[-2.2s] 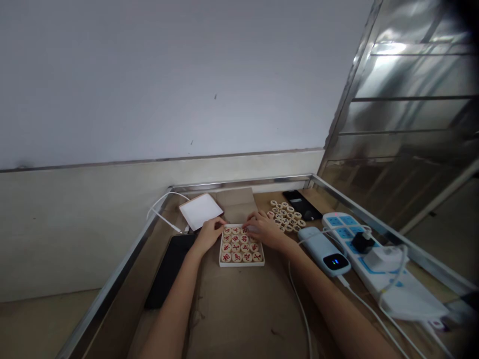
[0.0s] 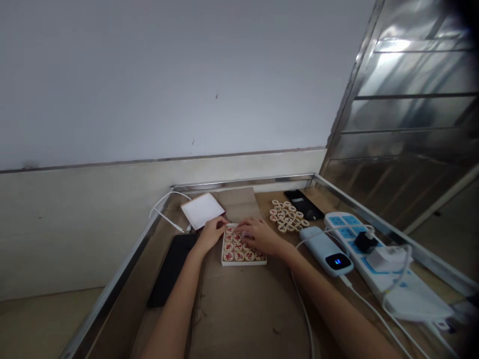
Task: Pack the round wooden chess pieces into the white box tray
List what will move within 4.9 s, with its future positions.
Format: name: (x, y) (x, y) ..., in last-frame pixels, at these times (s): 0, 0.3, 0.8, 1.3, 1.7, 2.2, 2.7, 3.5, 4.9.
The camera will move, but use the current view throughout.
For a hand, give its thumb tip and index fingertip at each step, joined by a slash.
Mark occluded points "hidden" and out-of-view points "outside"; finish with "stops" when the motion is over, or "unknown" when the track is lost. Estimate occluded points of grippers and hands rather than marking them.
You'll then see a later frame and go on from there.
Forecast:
white box tray: (244, 245) (248, 248) (251, 249) (249, 249) (253, 259) (252, 258) (252, 257) (242, 243) (240, 244)
round wooden chess piece: (237, 231) (239, 231) (252, 221) (273, 220) hidden hidden hidden hidden hidden
round wooden chess piece: (229, 231) (229, 231) (229, 231) (229, 231) (237, 237) (246, 234) (245, 233) hidden hidden
left hand: (227, 225)/(229, 226) (231, 227)/(232, 228) (234, 230)/(234, 230) (233, 230)/(234, 229) (235, 235)/(239, 234) (236, 234)/(238, 233) (236, 234)/(238, 233) (224, 226)/(227, 225) (224, 226)/(227, 226)
right hand: (244, 236)/(236, 230) (245, 233)/(237, 229) (253, 225)/(254, 222) (273, 220)/(273, 217) (242, 242)/(235, 240) (244, 240)/(243, 236) (244, 237)/(241, 232) (253, 236)/(253, 232) (247, 239)/(246, 233)

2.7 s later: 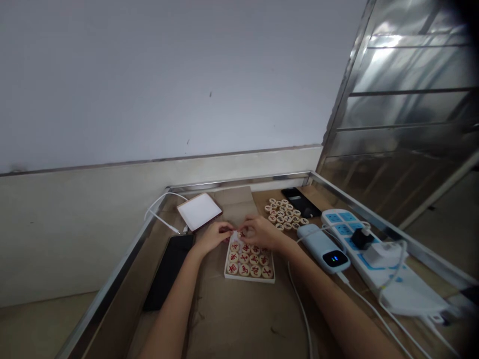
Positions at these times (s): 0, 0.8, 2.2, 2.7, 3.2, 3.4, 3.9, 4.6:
white box tray: (250, 257) (240, 243) (238, 244) (238, 243) (238, 244) (237, 243) (240, 247) (240, 247)
round wooden chess piece: (245, 240) (245, 240) (240, 238) (261, 215) (265, 220) hidden hidden hidden
round wooden chess piece: (245, 248) (245, 248) (245, 248) (245, 248) (245, 248) (245, 248) (236, 238) (263, 217)
left hand: (234, 234)/(236, 233) (222, 226)/(225, 225) (221, 226)/(224, 226) (223, 225)/(225, 225) (222, 224)/(225, 225) (223, 224)/(225, 225) stops
right hand: (241, 237)/(239, 232) (251, 236)/(250, 232) (245, 239)/(244, 233) (259, 216)/(257, 211) (264, 223)/(264, 222) (263, 220)/(262, 218) (241, 243)/(234, 236) (264, 218)/(261, 218)

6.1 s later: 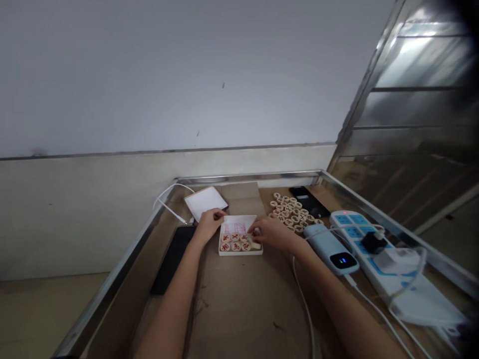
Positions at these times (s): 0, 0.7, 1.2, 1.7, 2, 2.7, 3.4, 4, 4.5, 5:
white box tray: (241, 235) (240, 232) (243, 238) (244, 241) (244, 243) (245, 249) (246, 247) (246, 247) (239, 234) (240, 232)
round wooden chess piece: (254, 234) (270, 219) hidden hidden hidden hidden hidden hidden hidden hidden
round wooden chess piece: (244, 237) (244, 237) (245, 239) (263, 213) hidden hidden hidden hidden hidden hidden
round wooden chess piece: (236, 237) (236, 237) (236, 237) (236, 237) (236, 237) (262, 211) hidden hidden hidden hidden
round wooden chess piece: (227, 238) (227, 238) (227, 238) (227, 238) (227, 238) (227, 238) (234, 239) (270, 209) hidden hidden
round wooden chess piece: (256, 245) (256, 245) (256, 245) (256, 245) (256, 245) (256, 245) (256, 245) (256, 245) (250, 242) (251, 232)
left hand: (225, 217)/(228, 217) (222, 217)/(226, 217) (228, 218)/(230, 219) (230, 221)/(233, 221) (230, 221)/(233, 222) (232, 224)/(235, 224) (232, 224)/(235, 223) (235, 225)/(235, 224) (223, 217)/(227, 217) (221, 216)/(226, 216)
right hand: (254, 238)/(249, 234) (271, 221)/(267, 223) (250, 239)/(245, 236) (263, 216)/(259, 214) (263, 218)/(257, 214) (263, 213)/(259, 212) (236, 246)/(231, 237) (270, 207)/(268, 208) (252, 247)/(250, 241) (255, 232)/(251, 225)

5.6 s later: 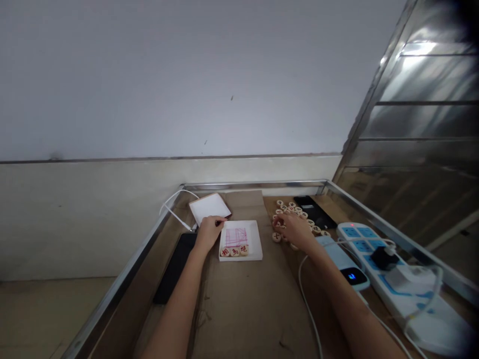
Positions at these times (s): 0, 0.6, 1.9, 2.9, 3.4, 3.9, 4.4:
white box tray: (240, 240) (241, 241) (241, 251) (240, 255) (237, 254) stops
folded pink-printed chessboard sheet: (237, 238) (237, 238) (237, 238) (237, 238) (237, 238) (237, 238) (234, 254)
round wooden chess piece: (244, 250) (265, 227) hidden hidden hidden hidden hidden
round wooden chess piece: (235, 251) (235, 251) (253, 227) hidden hidden hidden hidden
round wooden chess piece: (225, 252) (225, 252) (225, 252) (225, 252) (237, 244) (270, 222) hidden
right hand: (275, 227)/(273, 227) (265, 229)/(267, 225) (255, 233)/(255, 226) (267, 224)/(263, 224) (241, 246)/(236, 241) (269, 226)/(265, 227) (238, 263)/(232, 243)

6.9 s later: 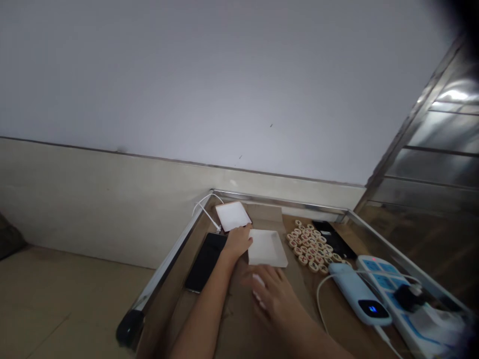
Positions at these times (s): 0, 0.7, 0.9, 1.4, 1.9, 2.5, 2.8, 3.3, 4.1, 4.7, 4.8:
white box tray: (266, 248) (266, 252) (268, 253) (269, 253) (269, 251) (270, 258) stops
folded pink-printed chessboard sheet: hidden (268, 249) (269, 250) (272, 249) (272, 249) (275, 256) (279, 255) stops
round wooden chess piece: hidden hidden hidden hidden hidden (297, 240) (294, 234) (261, 244) (259, 244) (256, 240) (257, 239)
left hand: (250, 238)/(250, 230) (253, 238)/(254, 231) (264, 232)/(262, 231) (260, 243)/(258, 238) (255, 238)/(256, 232) (262, 253)/(260, 238) (260, 237)/(262, 228) (246, 236)/(262, 225) (242, 220)/(230, 227) stops

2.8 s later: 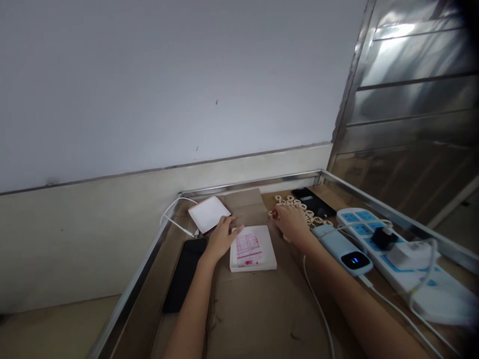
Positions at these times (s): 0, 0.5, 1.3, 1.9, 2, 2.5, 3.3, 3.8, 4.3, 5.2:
round wooden chess piece: (272, 214) (240, 237) (238, 237) (235, 234) stops
round wooden chess piece: hidden hidden hidden hidden hidden hidden (273, 214) (246, 232) stops
round wooden chess piece: hidden hidden hidden hidden hidden hidden hidden hidden (268, 210) (254, 228)
left hand: (238, 229)/(240, 219) (224, 233)/(238, 216) (211, 220)/(200, 233) (209, 221)/(197, 233) (209, 220)/(198, 233) (210, 222)/(198, 233) (239, 236)/(239, 230) (239, 228)/(241, 230) (247, 236)/(244, 230) (247, 236)/(245, 229)
right hand: (275, 215)/(275, 215) (243, 243)/(236, 237) (242, 244)/(237, 241) (239, 239)/(234, 238) (239, 238)/(236, 237) (274, 219)/(271, 216) (273, 218)/(272, 214) (249, 237)/(243, 232) (269, 216)/(265, 215) (255, 235)/(250, 229)

